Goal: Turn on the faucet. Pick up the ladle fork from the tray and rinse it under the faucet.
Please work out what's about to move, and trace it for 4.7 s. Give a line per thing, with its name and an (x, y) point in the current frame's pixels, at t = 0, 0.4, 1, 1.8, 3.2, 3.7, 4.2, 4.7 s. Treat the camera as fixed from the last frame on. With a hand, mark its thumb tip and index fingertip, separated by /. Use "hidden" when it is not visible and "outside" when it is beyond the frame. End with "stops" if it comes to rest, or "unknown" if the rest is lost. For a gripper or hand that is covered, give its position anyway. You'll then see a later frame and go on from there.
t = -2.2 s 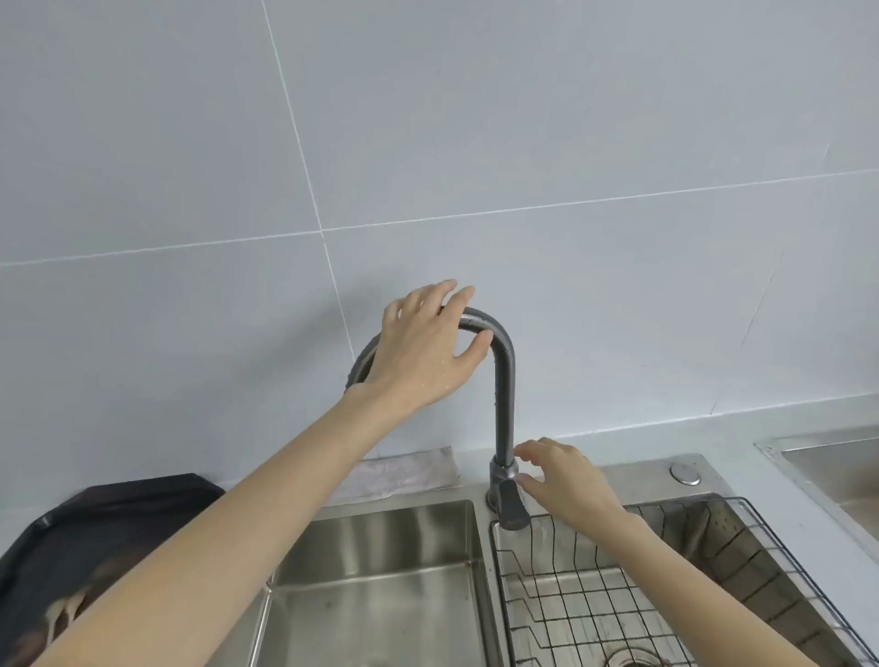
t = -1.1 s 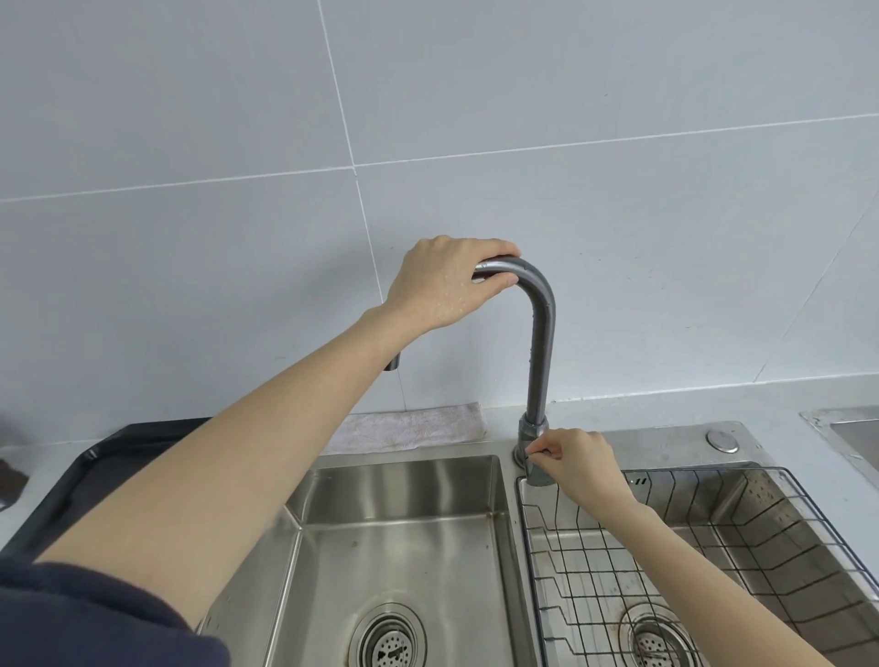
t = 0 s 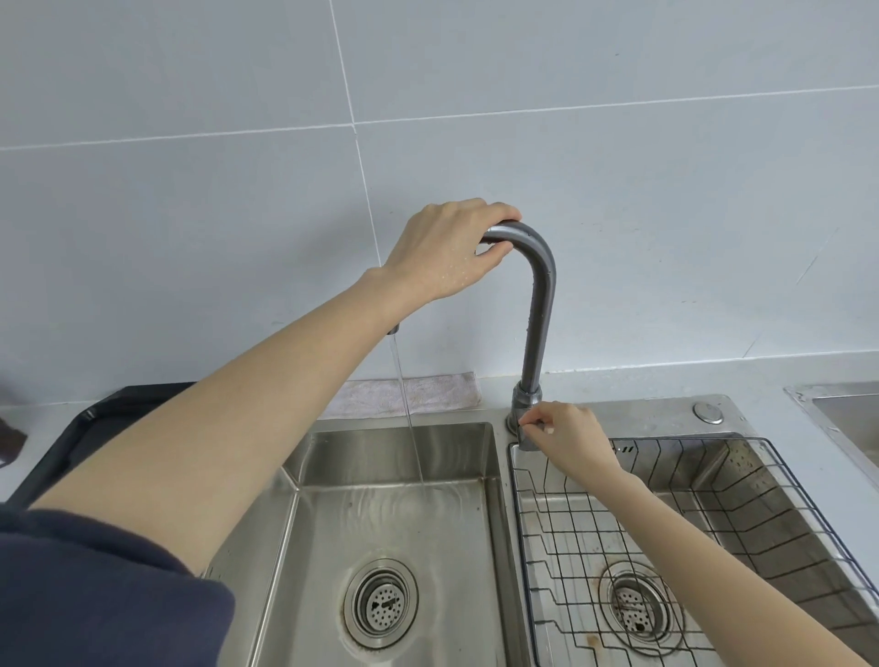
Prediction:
twisted metal ladle fork: (123, 503) (123, 503) (123, 503) (123, 503) (132, 546) (186, 512) (355, 525) (424, 486)
left hand: (505, 234)/(515, 212) (466, 278)/(471, 210) (308, 432)/(284, 341) (147, 533)/(144, 478) (119, 568)/(121, 580) (178, 535)/(178, 546) (345, 505)/(351, 514) (402, 445)/(417, 437)
right hand: (531, 423)/(518, 423) (498, 439)/(506, 387) (394, 529)/(410, 438) (207, 572)/(230, 523) (114, 606)/(132, 599) (191, 595)/(185, 604) (339, 619)/(324, 625) (427, 565)/(418, 554)

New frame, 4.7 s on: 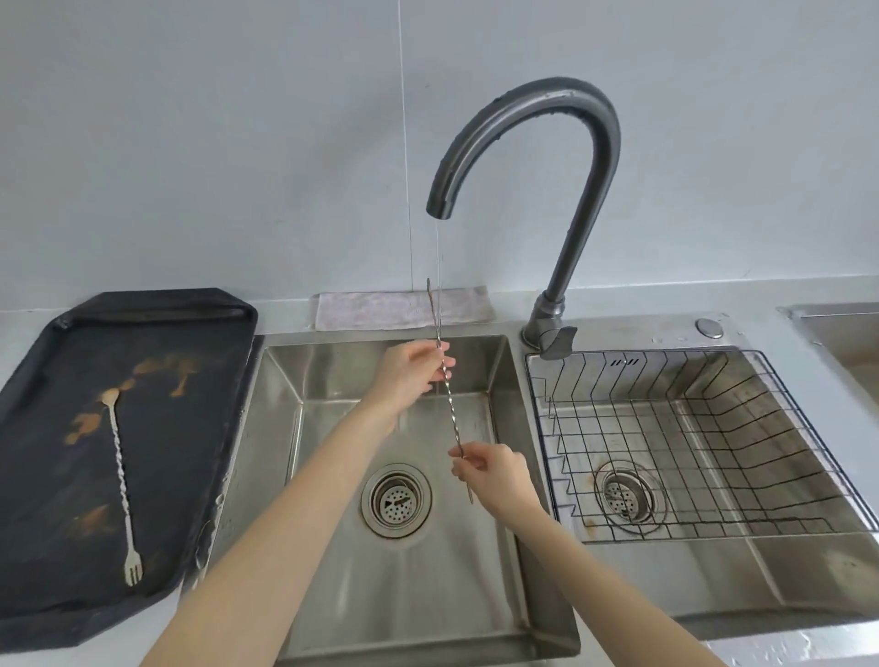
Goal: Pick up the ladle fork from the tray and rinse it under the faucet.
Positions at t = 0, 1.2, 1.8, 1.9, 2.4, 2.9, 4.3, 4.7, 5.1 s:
twisted metal ladle fork: (449, 392) (453, 370) (455, 364) (456, 364) (456, 362) (436, 347) (414, 345) (425, 324) (441, 317)
left hand: (440, 347)/(450, 341) (448, 284)/(455, 281) (443, 277)/(455, 274) (439, 265)/(461, 274) (455, 296)/(466, 297) (387, 331)/(394, 334) (400, 386)/(410, 400) (442, 316)/(436, 319) (444, 307)/(446, 326)
right hand: (459, 461)/(447, 452) (455, 441)/(450, 446) (455, 434)/(455, 440) (457, 433)/(458, 441) (455, 426)/(452, 433) (478, 381)/(469, 356) (433, 279)/(418, 289) (436, 269)/(421, 271) (430, 274)/(430, 264)

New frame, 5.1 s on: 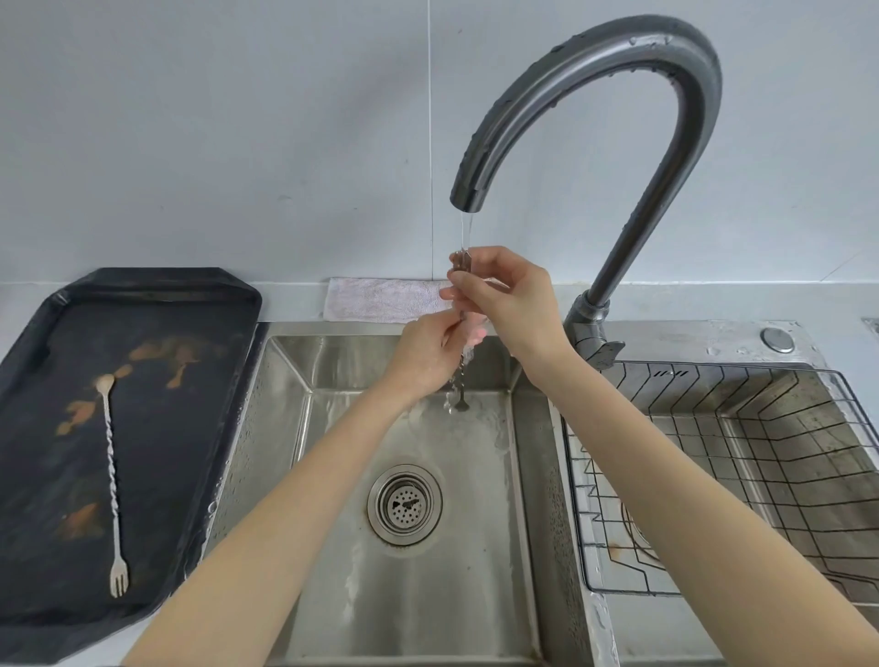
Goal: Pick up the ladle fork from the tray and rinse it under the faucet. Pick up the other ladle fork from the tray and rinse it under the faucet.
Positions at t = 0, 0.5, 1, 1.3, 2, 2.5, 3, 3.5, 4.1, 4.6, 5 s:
twisted metal ladle fork: (463, 330) (468, 319) (458, 313) (450, 334) (397, 415) (403, 478) (407, 492) (387, 503) stops
left hand: (467, 311)/(467, 332) (474, 290)/(480, 327) (465, 310)/(479, 326) (467, 326)/(463, 350) (384, 396)/(394, 403) (399, 475)/(403, 474) (395, 486)/(398, 488) (390, 499)/(391, 494) (251, 491)/(264, 472) (112, 495)/(116, 484) (124, 483)/(103, 491)
right hand: (452, 275)/(453, 265) (464, 262)/(451, 253) (464, 217)/(453, 229) (463, 245)/(443, 248) (452, 432)/(450, 438) (463, 482)/(459, 483) (472, 493)/(462, 490) (448, 501)/(447, 476) (338, 511)/(337, 484) (157, 536)/(178, 519) (99, 541)/(133, 515)

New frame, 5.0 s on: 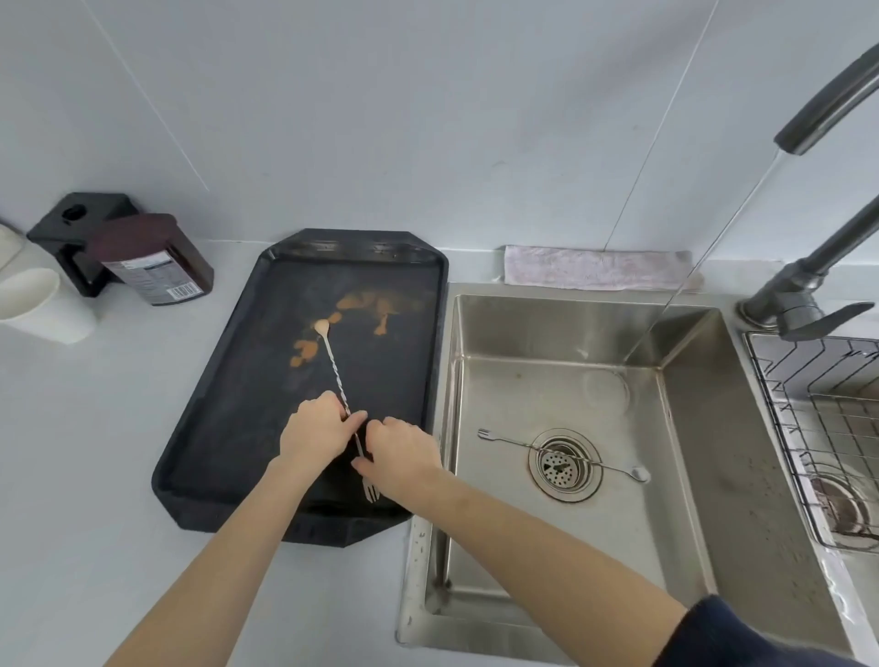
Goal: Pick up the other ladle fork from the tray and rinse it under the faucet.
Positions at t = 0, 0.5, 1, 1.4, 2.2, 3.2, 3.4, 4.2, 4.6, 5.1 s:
twisted metal ladle fork: (346, 408) (358, 398) (420, 356) (539, 366) (641, 361) (659, 348) (661, 342) (653, 337) (678, 302) (681, 310)
left hand: (361, 408)/(338, 415) (361, 401)/(360, 424) (428, 374)/(427, 373) (556, 388)/(554, 386) (666, 377)/(668, 377) (657, 385)/(669, 383) (652, 374)/(676, 374) (676, 348)/(674, 333) (718, 281)/(733, 285) (735, 259)/(719, 266)
right hand: (357, 451)/(372, 435) (364, 439)/(371, 430) (429, 422)/(432, 418) (554, 440)/(557, 430) (682, 288)/(661, 280) (703, 249)/(715, 233) (707, 236)/(728, 237) (696, 281)/(661, 271) (699, 297)/(679, 289) (685, 340)/(674, 351)

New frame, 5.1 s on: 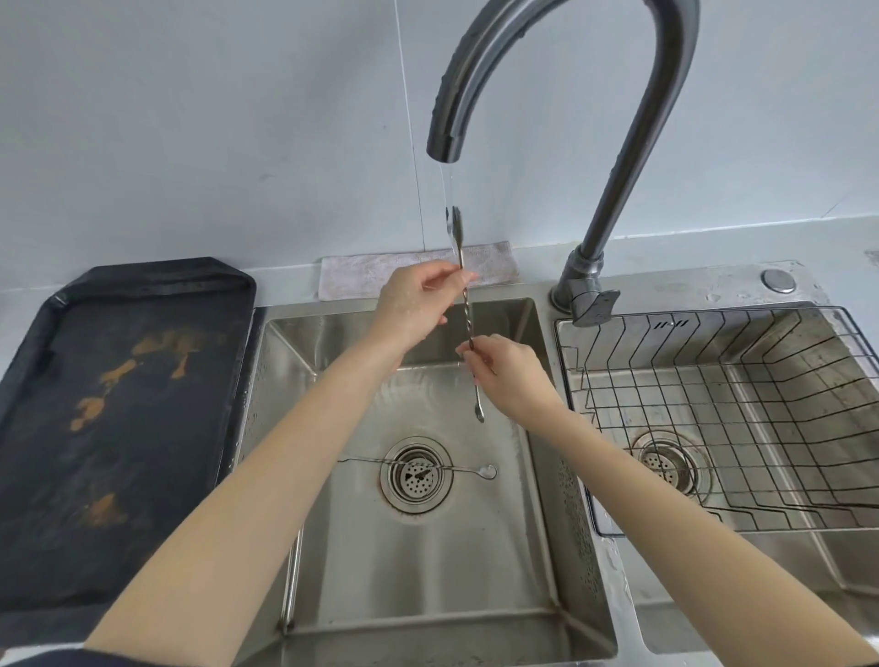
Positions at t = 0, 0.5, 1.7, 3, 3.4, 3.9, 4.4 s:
twisted metal ladle fork: (467, 314) (464, 310) (455, 274) (370, 277) (394, 398) (411, 488) (413, 499)
left hand: (471, 265)/(472, 270) (460, 219)/(467, 240) (464, 227)/(478, 224) (297, 251)/(305, 243) (332, 387)/(337, 384) (355, 495)/(359, 491) (353, 507)/(369, 499)
right hand: (465, 348)/(466, 357) (464, 343)/(469, 365) (451, 291)/(446, 305) (460, 295)/(456, 293) (473, 404)/(463, 401) (495, 472)/(476, 478) (498, 483)/(476, 483)

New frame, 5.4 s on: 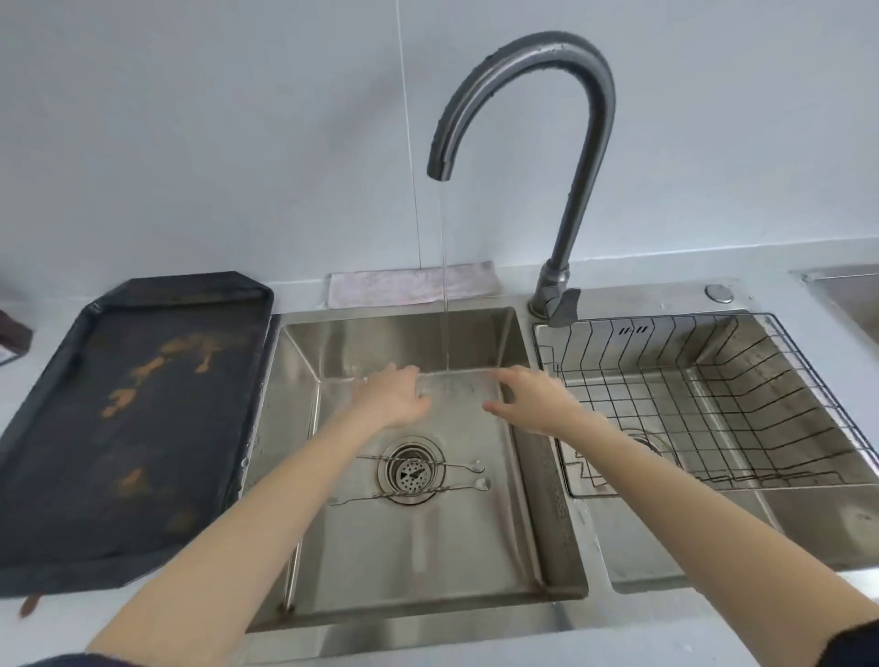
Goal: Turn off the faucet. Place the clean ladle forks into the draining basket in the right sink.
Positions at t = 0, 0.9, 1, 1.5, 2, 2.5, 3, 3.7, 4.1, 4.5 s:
left hand: (429, 389)/(417, 364) (558, 140)/(574, 83) (557, 120)/(576, 62) (540, 119)/(549, 64) (531, 125)/(549, 67) (504, 170)/(521, 87) (416, 282)/(418, 222) (373, 425)/(376, 398) (370, 463)/(378, 450) (373, 488)/(381, 482)
right hand: (485, 396)/(484, 361) (577, 302)/(568, 286) (579, 299)/(571, 281) (566, 273)/(562, 277) (562, 273)/(555, 275) (548, 291)/(541, 261) (484, 354)/(478, 323) (447, 432)/(438, 418) (446, 463)/(431, 458) (442, 476)/(432, 473)

